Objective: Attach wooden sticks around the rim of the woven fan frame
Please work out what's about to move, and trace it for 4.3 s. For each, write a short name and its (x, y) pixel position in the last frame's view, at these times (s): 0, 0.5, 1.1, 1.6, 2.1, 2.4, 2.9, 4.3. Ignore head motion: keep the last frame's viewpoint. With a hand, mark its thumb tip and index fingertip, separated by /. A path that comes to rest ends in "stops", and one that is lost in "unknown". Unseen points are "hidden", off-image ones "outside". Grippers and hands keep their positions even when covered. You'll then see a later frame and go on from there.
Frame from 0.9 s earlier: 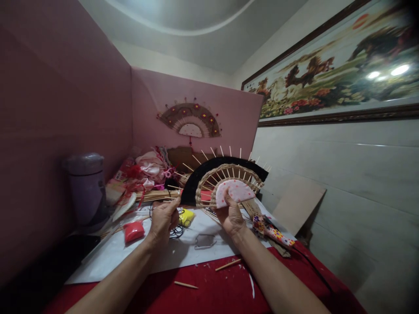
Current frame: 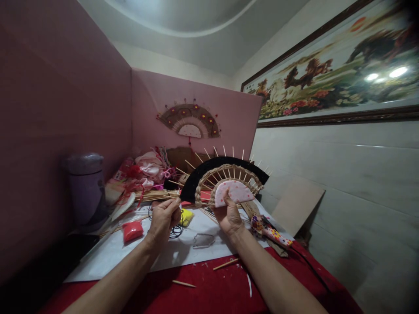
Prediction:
right hand: (223, 191)/(223, 189) (223, 190)/(221, 191) (220, 190)/(216, 188) (218, 191)/(213, 191) (219, 191)/(213, 192) (215, 194)/(210, 193) stops

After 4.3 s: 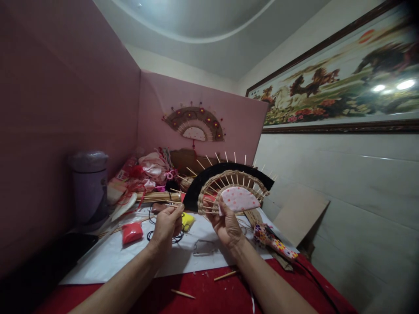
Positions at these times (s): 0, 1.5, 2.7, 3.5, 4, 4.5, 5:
left hand: (187, 204)/(177, 215) (186, 203)/(175, 215) (186, 202)/(175, 215) (186, 203)/(175, 216) (187, 204)/(175, 215) (188, 205)/(178, 217) (190, 206)/(188, 211)
right hand: (219, 200)/(216, 197) (222, 197)/(215, 198) (222, 199)/(217, 194) (225, 198)/(217, 196) (225, 197)/(217, 197) (223, 198)/(218, 197) (228, 196)/(223, 196)

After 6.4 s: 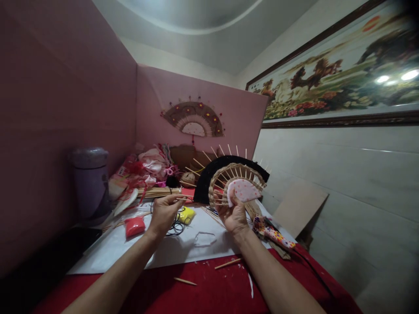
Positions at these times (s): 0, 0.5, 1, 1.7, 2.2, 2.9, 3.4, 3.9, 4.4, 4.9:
woven fan frame with black rim and wooden sticks: (232, 180) (231, 180) (227, 181) (220, 182) (230, 181) (230, 181) (230, 180) (226, 186) (219, 193) (218, 194)
left hand: (188, 199)/(187, 197) (181, 195)/(182, 194) (179, 195)/(177, 196) (194, 206)/(189, 210) (195, 205)/(195, 208) (195, 202)/(189, 212) (189, 198)/(180, 214) (191, 200)/(181, 217) (191, 204)/(185, 216) unknown
right hand: (229, 190)/(224, 189) (230, 187)/(223, 188) (225, 189)/(222, 191) (222, 191)/(217, 194) (228, 189)/(224, 191) (226, 189)/(220, 190) (222, 191)/(217, 188) (207, 203)/(205, 197) (204, 205)/(203, 204) (205, 205)/(203, 204)

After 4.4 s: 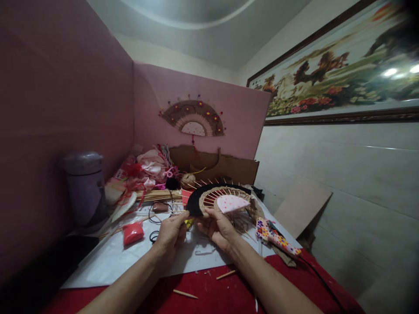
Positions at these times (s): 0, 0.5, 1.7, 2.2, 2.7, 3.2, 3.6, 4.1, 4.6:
woven fan frame with black rim and wooden sticks: (221, 197) (219, 197) (221, 194) (220, 194) (222, 192) (218, 189) (214, 191) (209, 196) hidden
right hand: (205, 209)/(204, 208) (206, 209)/(203, 209) (213, 201)/(210, 202) (223, 200)/(215, 203) (221, 200)/(217, 198) (223, 198)/(217, 196) (220, 200)/(213, 198) (216, 203)/(210, 203) unknown

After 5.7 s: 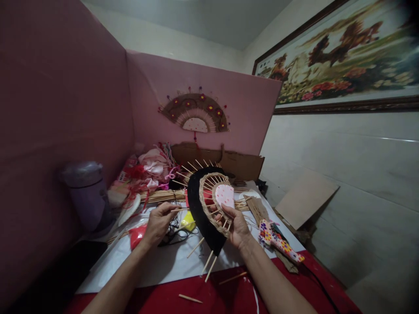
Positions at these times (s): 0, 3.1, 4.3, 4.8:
woven fan frame with black rim and wooden sticks: (211, 201) (212, 191) (223, 189) (222, 190)
right hand: (221, 206)/(214, 207) (219, 203)/(212, 204) (232, 199)/(229, 200) unknown

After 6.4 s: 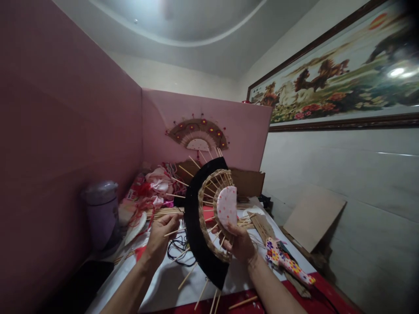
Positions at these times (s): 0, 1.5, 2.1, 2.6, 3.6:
woven fan frame with black rim and wooden sticks: (209, 214) (207, 229) (206, 232) (204, 238) (204, 243)
right hand: (226, 222)/(218, 227) (228, 218)/(218, 232) (227, 219)/(220, 239) (225, 224)/(220, 241) (224, 229)/(224, 249)

